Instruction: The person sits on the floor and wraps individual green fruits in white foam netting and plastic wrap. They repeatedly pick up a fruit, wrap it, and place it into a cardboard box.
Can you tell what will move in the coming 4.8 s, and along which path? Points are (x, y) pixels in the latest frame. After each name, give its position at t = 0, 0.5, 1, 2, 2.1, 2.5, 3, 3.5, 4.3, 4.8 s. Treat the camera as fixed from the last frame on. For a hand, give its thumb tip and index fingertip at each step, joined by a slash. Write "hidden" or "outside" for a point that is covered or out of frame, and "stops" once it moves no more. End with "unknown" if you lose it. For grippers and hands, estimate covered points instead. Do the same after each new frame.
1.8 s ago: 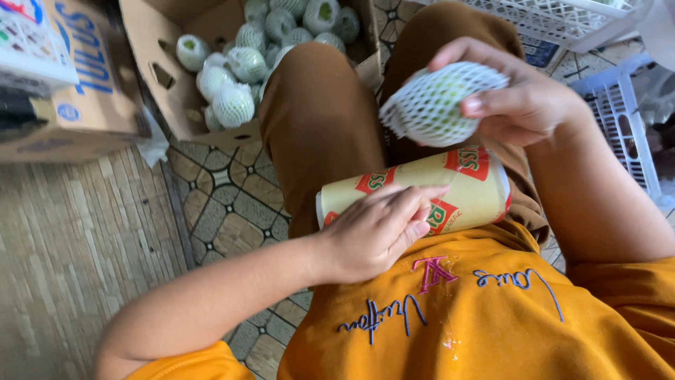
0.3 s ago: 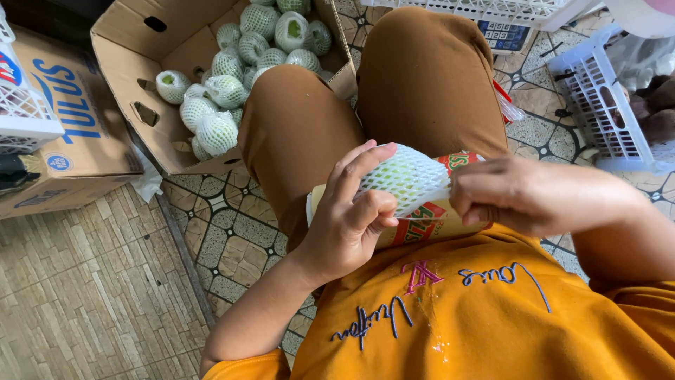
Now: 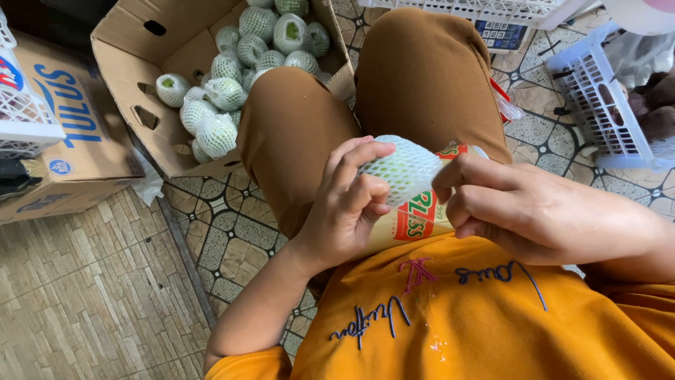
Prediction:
green fruit in white foam net: (399, 171) (400, 182) (396, 181) (420, 212) (416, 185) (391, 174) (393, 163) (395, 150) (381, 130) (366, 140)
small knife: hidden hidden hidden hidden hidden hidden hidden hidden (546, 130) (558, 79)
left hand: (388, 195)/(378, 199) (379, 212)/(373, 221) (365, 176)/(365, 182) (371, 196)/(369, 168) (363, 223)/(350, 132) (392, 170)/(383, 143) (365, 182)/(343, 94) (421, 183)/(390, 115) (413, 177)/(379, 91) (400, 182)/(359, 101)
right hand: (473, 210)/(469, 228) (466, 214)/(458, 221) (402, 137)/(408, 145) (403, 215)/(385, 189) (388, 170)/(379, 163) (418, 222)/(356, 118) (385, 165)/(367, 149) (482, 52)/(483, 39) (564, 136)/(525, 127) (560, 94)/(549, 70)

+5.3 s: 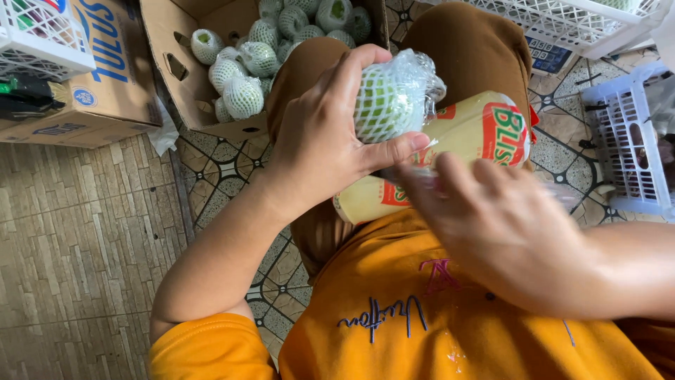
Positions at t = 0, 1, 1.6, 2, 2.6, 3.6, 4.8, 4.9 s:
green fruit in white foam net: (388, 102) (395, 1) (286, 24) (302, 14) (307, 14) outside stops
green fruit in white foam net: hidden hidden outside outside outside outside (408, 30) (408, 31)
small knife: (427, 179) outside (516, 99) (517, 100) hidden hidden hidden hidden
left hand: (425, 144)/(384, 60) outside (312, 20)/outside (316, 19)/outside (321, 15)/outside (411, 19)/outside (383, 48)/(392, 18) (392, 51)/(393, 19)
right hand: (458, 200)/(403, 158) (369, 50)/outside (513, 115)/(520, 92) (511, 118)/(518, 97) outside outside (424, 28)/outside (414, 43)/outside

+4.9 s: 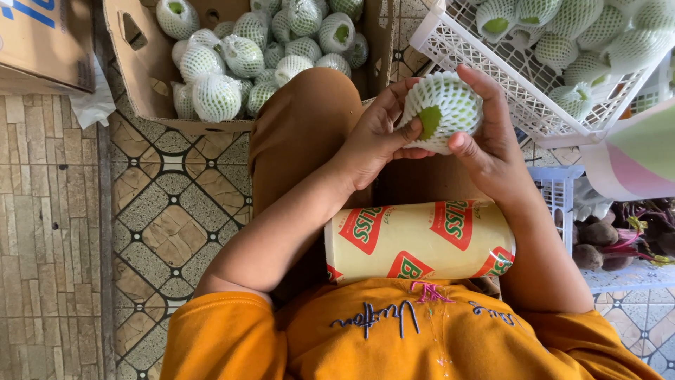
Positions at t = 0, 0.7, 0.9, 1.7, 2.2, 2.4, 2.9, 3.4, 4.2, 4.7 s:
green fruit in white foam net: (442, 112) (431, 132) (424, 137) (503, 127) (520, 177) (537, 184) (498, 191) (484, 194) (471, 195) (483, 262)
yellow Bliss plastic wrap roll: (419, 242) (419, 242) (419, 242) (419, 242) (402, 256) (407, 256) (406, 257) (409, 263) (404, 254) (407, 264)
left hand: (420, 124)/(419, 84) (429, 142)/(435, 115) (430, 144)/(440, 114) (427, 295)/(438, 191) (408, 249)/(407, 227) (343, 287)/(357, 250) (336, 259)/(325, 256) (336, 255)/(333, 264) (386, 235)/(373, 244) (404, 250)/(391, 256)
right hand: (456, 137)/(461, 73) (416, 140)/(415, 114) (412, 136)/(414, 128) (506, 148)/(536, 92) (528, 200)/(550, 140) (542, 210)/(568, 146) (502, 222)/(524, 152) (487, 225)/(507, 157) (481, 218)/(483, 154) (534, 293)/(463, 247)

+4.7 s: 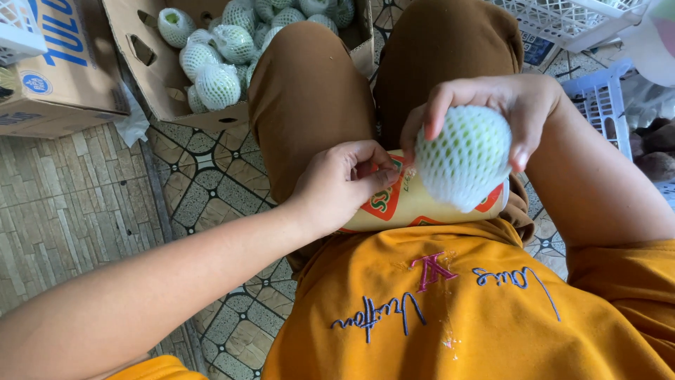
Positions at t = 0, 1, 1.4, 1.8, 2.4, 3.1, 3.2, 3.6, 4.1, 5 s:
green fruit in white foam net: (463, 154) (487, 181) (503, 160) (503, 178) (484, 132) (420, 168) (419, 161) (417, 163) (406, 161) (429, 191)
yellow Bliss plastic wrap roll: (413, 194) (408, 196) (411, 192) (411, 192) (409, 190) (433, 175) stops
left hand: (398, 174)/(386, 182) (400, 191)/(405, 190) (393, 185)/(382, 190) (394, 191)/(383, 195) (415, 249)/(403, 245) (414, 119)/(411, 120) (407, 112)/(400, 112) (408, 118)/(400, 121) (391, 106)/(386, 116) (404, 144)/(407, 145)
right hand: (520, 170)/(435, 141) (542, 217)/(443, 185) (551, 187)/(474, 152) (557, 209)/(470, 182) (516, 171)/(468, 94) (474, 130)/(422, 117) (487, 125)/(438, 116) (454, 150)/(451, 141) (433, 111)/(438, 120) (415, 245)/(400, 150)

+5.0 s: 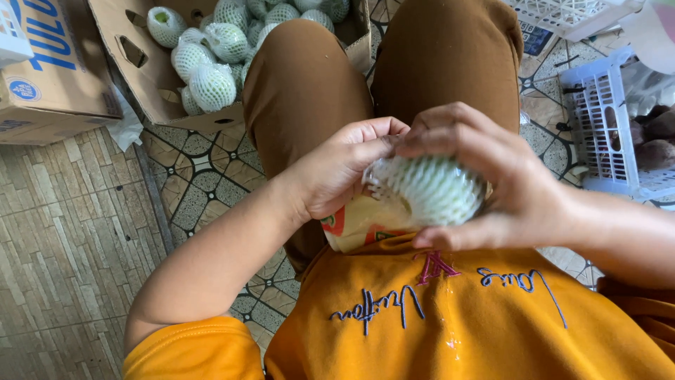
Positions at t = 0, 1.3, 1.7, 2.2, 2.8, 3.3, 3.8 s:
green fruit in white foam net: (435, 190) (422, 134) (417, 128) (409, 116) (418, 112) (410, 102) (403, 71)
small knife: hidden hidden hidden (540, 44) (521, 144) (422, 193) (444, 175)
left hand: (407, 142)/(409, 143) (444, 215)/(440, 59) (436, 165)/(427, 101) (429, 159)/(422, 87) (439, 160)/(436, 66) (438, 148)/(416, 50) (444, 126)/(409, 9)
right hand: (423, 247)/(405, 149) (410, 142)/(390, 92) (499, 58)/(507, 45) (534, 57)/(538, 35) (496, 187)/(485, 125) (432, 214)/(394, 178) (458, 189)/(417, 147)

